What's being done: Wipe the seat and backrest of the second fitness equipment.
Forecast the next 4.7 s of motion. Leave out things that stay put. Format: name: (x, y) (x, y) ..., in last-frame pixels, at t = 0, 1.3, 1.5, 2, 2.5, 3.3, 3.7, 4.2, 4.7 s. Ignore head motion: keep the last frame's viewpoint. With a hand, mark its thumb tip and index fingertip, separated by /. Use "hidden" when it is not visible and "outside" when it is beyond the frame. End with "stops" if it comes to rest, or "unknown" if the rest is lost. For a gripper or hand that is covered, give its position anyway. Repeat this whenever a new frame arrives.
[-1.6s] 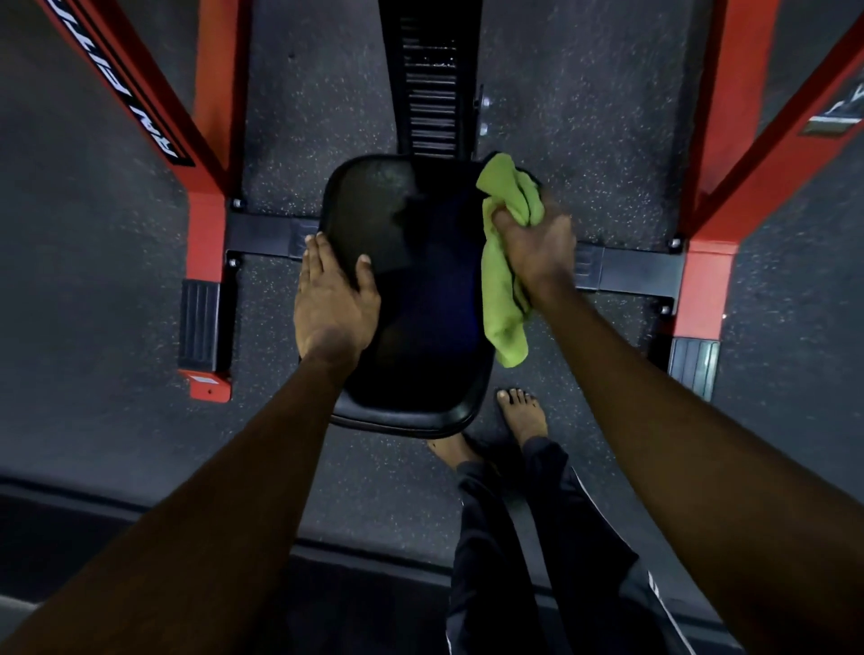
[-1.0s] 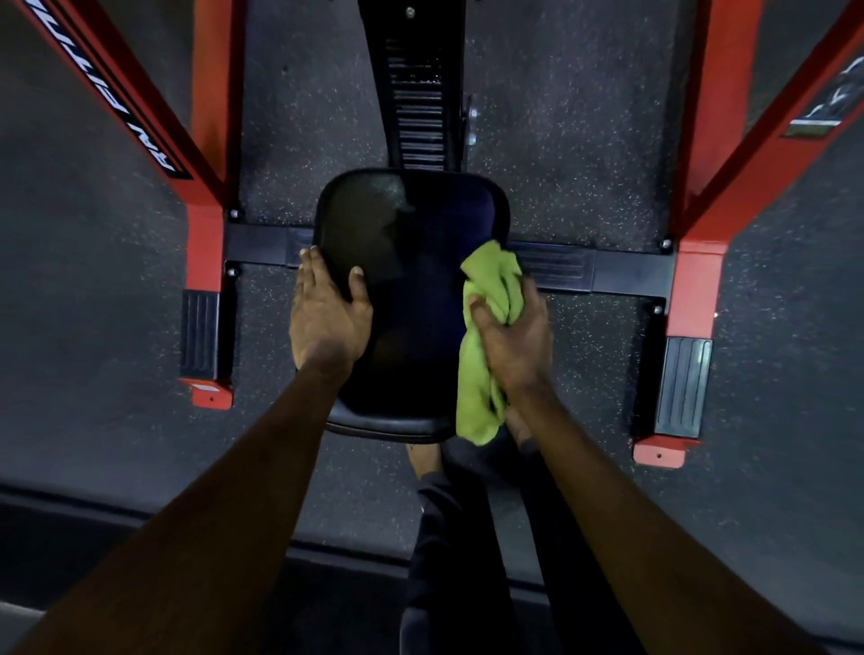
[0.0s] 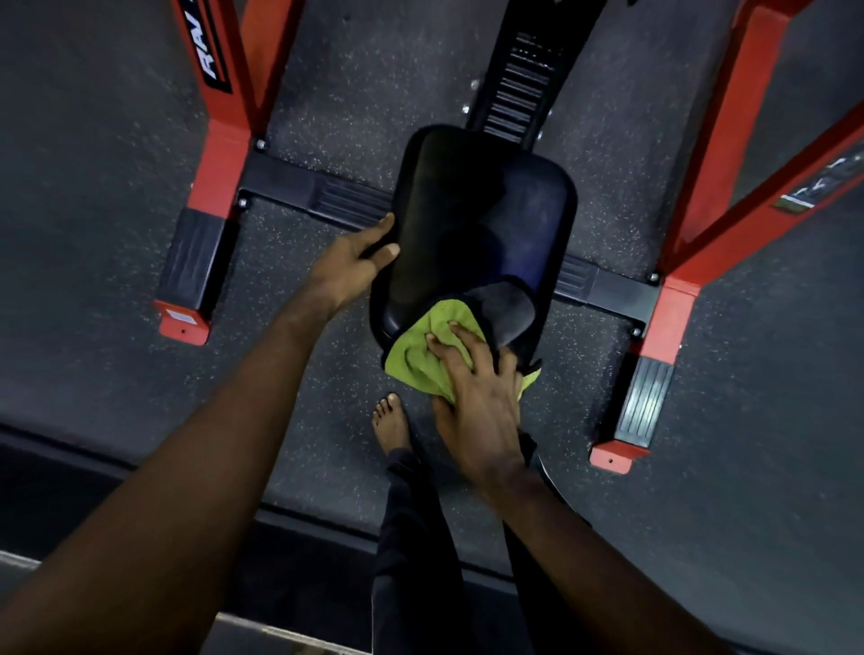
green and grey cleaning cloth: (445, 344) (481, 345) (509, 302) outside hidden hidden hidden hidden hidden
left hand: (395, 247)/(391, 218) (402, 257)/(391, 233) (394, 203)/(400, 182) unknown
right hand: (440, 396)/(431, 341) (475, 308)/(487, 271) (518, 238)/(533, 200) unknown

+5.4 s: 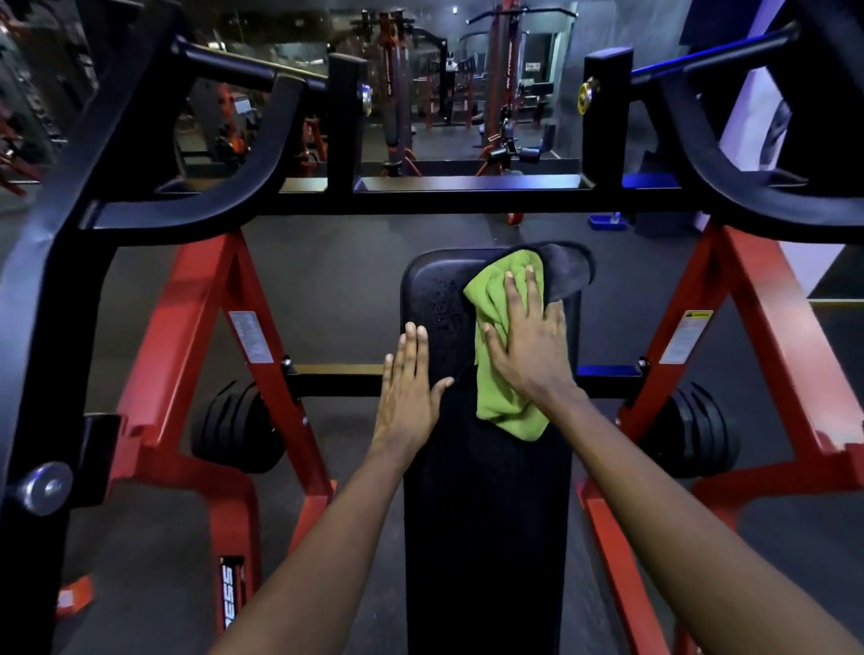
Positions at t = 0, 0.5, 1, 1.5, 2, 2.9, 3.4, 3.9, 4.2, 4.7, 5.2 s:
green and grey cleaning cloth: (513, 338) (533, 273) (508, 327) (495, 317) (488, 324) (464, 302) (424, 312) (465, 313) (451, 307) (482, 333) (493, 338)
left hand: (447, 376)/(415, 331) (447, 375)/(417, 330) (446, 379)/(418, 335) (440, 382)/(416, 334) (429, 395)/(416, 332) (425, 417)/(402, 370) (416, 435)/(396, 392) (415, 433)/(396, 389) (418, 435)/(398, 390) (418, 401)/(393, 346) (418, 358)/(399, 313)
right hand: (489, 323)/(512, 275) (550, 247)/(571, 212) (483, 336)/(535, 292) (497, 302)/(524, 279) (489, 332)/(509, 281) (450, 302)/(449, 265) (406, 338)/(400, 315) (460, 326)/(456, 291) (434, 312)/(436, 276) (477, 332)/(480, 294) (490, 337)/(501, 299)

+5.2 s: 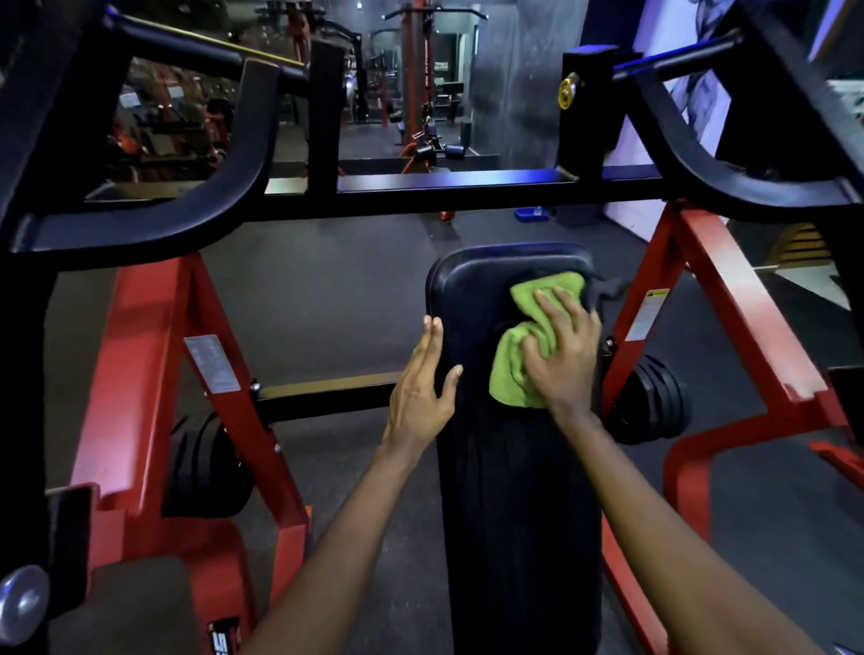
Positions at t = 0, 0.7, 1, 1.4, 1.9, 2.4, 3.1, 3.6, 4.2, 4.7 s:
green and grey cleaning cloth: (536, 336) (487, 278) (533, 276) (547, 299) (576, 344) (584, 386) (578, 431) (569, 368) (529, 372) (515, 359)
left hand: (457, 365)/(432, 320) (427, 348)/(432, 317) (438, 315)/(436, 285) (467, 285)/(465, 251) (519, 264)/(518, 238) (522, 266)/(520, 238) (523, 266)/(521, 238) (519, 267)/(517, 242) (456, 309)/(448, 270) (421, 345)/(427, 301)
right hand: (533, 335)/(538, 296) (469, 290)/(448, 274) (529, 275)/(519, 248) (526, 282)/(547, 248) (582, 310)/(596, 284) (598, 358)/(609, 337) (547, 415)/(579, 384) (568, 337)/(585, 314) (518, 342)/(533, 315) (517, 327)/(532, 294)

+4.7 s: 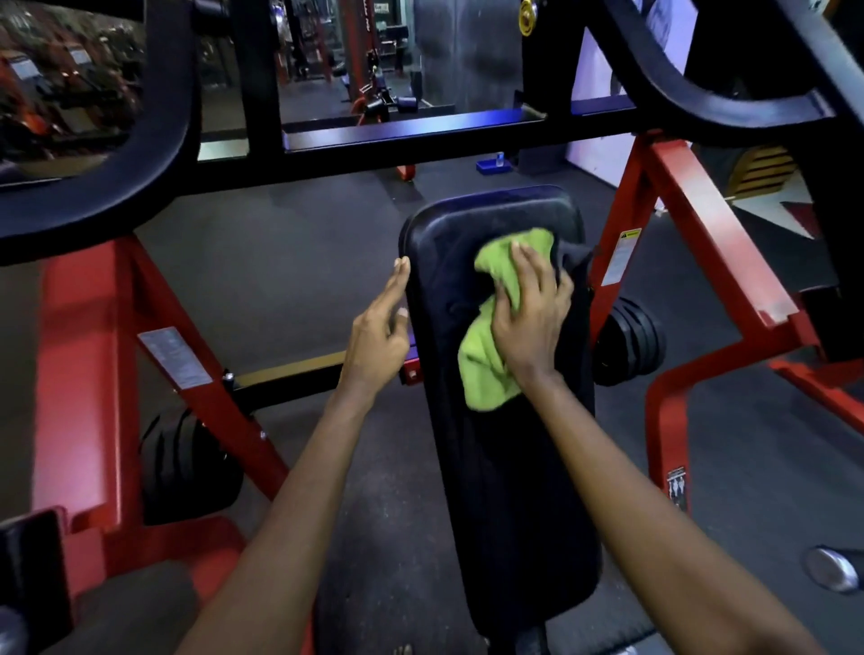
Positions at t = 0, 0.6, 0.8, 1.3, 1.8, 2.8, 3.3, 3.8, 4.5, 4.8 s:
green and grey cleaning cloth: (502, 316) (457, 288) (459, 324) (495, 403) (513, 400) (557, 405) (541, 352) (524, 458) (509, 455) (521, 437)
left hand: (402, 313)/(403, 264) (371, 284)/(403, 274) (352, 276)/(399, 270) (423, 329)/(402, 287) (453, 350)/(406, 300) (453, 352)/(408, 303) (453, 352)/(409, 305) (451, 355)/(406, 305) (446, 376)/(412, 331) (453, 390)/(419, 349)
right hand: (502, 282)/(514, 246) (438, 264)/(433, 222) (440, 326)/(430, 290) (490, 403)/(471, 362) (502, 374)/(516, 340) (553, 380)/(578, 355) (548, 313)/(556, 285) (498, 453)/(512, 411) (495, 463)/(480, 428) (524, 438)/(498, 395)

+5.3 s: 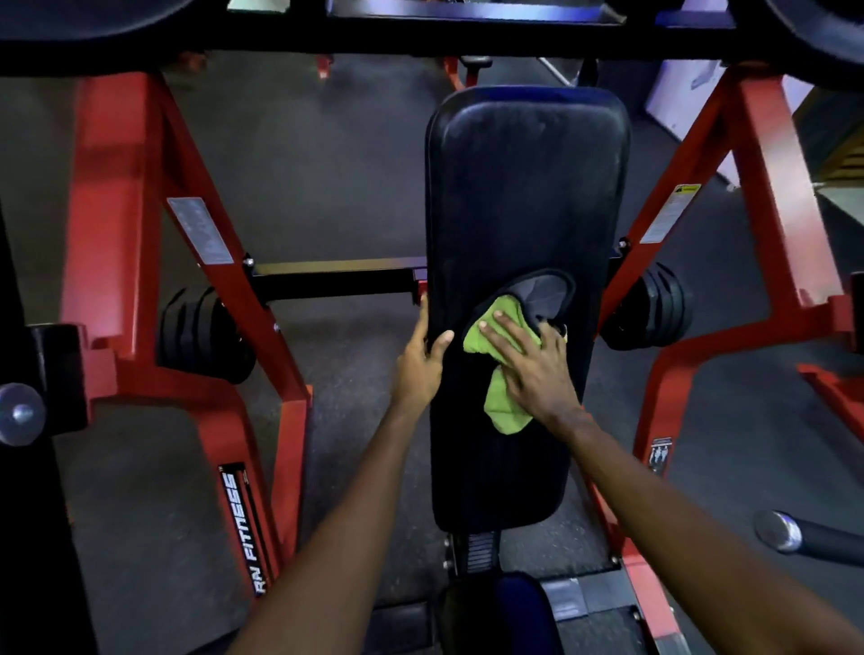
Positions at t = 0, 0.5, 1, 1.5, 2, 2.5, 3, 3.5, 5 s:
green and grey cleaning cloth: (513, 354) (501, 320) (482, 312) (467, 319) (461, 334) (481, 346) (492, 414) (534, 398) (587, 288)
left hand: (451, 333)/(427, 297) (448, 356)/(428, 329) (457, 405)/(422, 371) (455, 438)/(424, 405) (447, 458)/(423, 423) (451, 457)/(424, 422) (422, 414)/(427, 397) (473, 358)/(427, 332) (511, 323)/(466, 281)
right hand: (511, 363)/(490, 319) (495, 334)/(471, 291) (455, 330)/(445, 294) (438, 337)/(432, 310) (434, 342)/(429, 319) (476, 355)/(449, 328) (492, 424)/(460, 398) (524, 400)/(524, 363) (592, 260)/(611, 229)

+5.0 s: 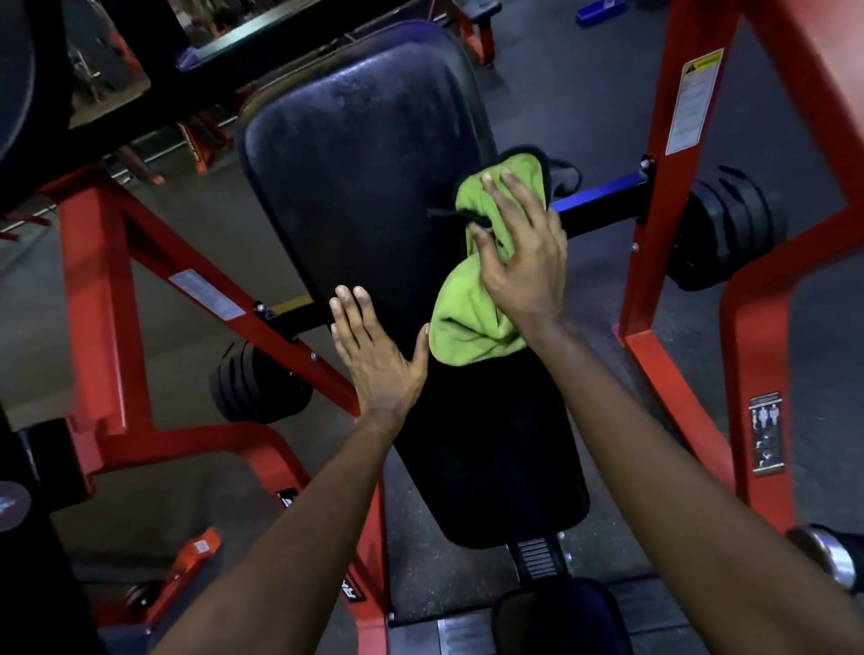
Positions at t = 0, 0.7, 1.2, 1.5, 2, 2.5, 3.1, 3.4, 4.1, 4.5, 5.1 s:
green and grey cleaning cloth: (486, 263) (483, 221) (534, 414) (519, 373) (541, 418) (538, 411) (462, 345) (431, 317) (433, 393) (450, 427) (435, 392)
left hand: (423, 324)/(351, 295) (393, 233)/(347, 183) (395, 233)/(346, 183) (393, 233)/(345, 185) (380, 327)/(337, 299) (388, 363)/(349, 335) (389, 392)/(350, 359) (391, 416)/(355, 383) (380, 431)/(358, 399) (400, 461)/(382, 430) (414, 480)/(396, 450)
right hand: (479, 229)/(491, 182) (475, 171)/(492, 125) (532, 402)/(539, 361) (517, 351)/(528, 305) (540, 409)/(544, 361) (531, 409)/(526, 366) (447, 336)/(424, 290) (408, 310)/(394, 263) (426, 406)/(388, 375) (459, 427)/(409, 394) (448, 406)/(400, 371)

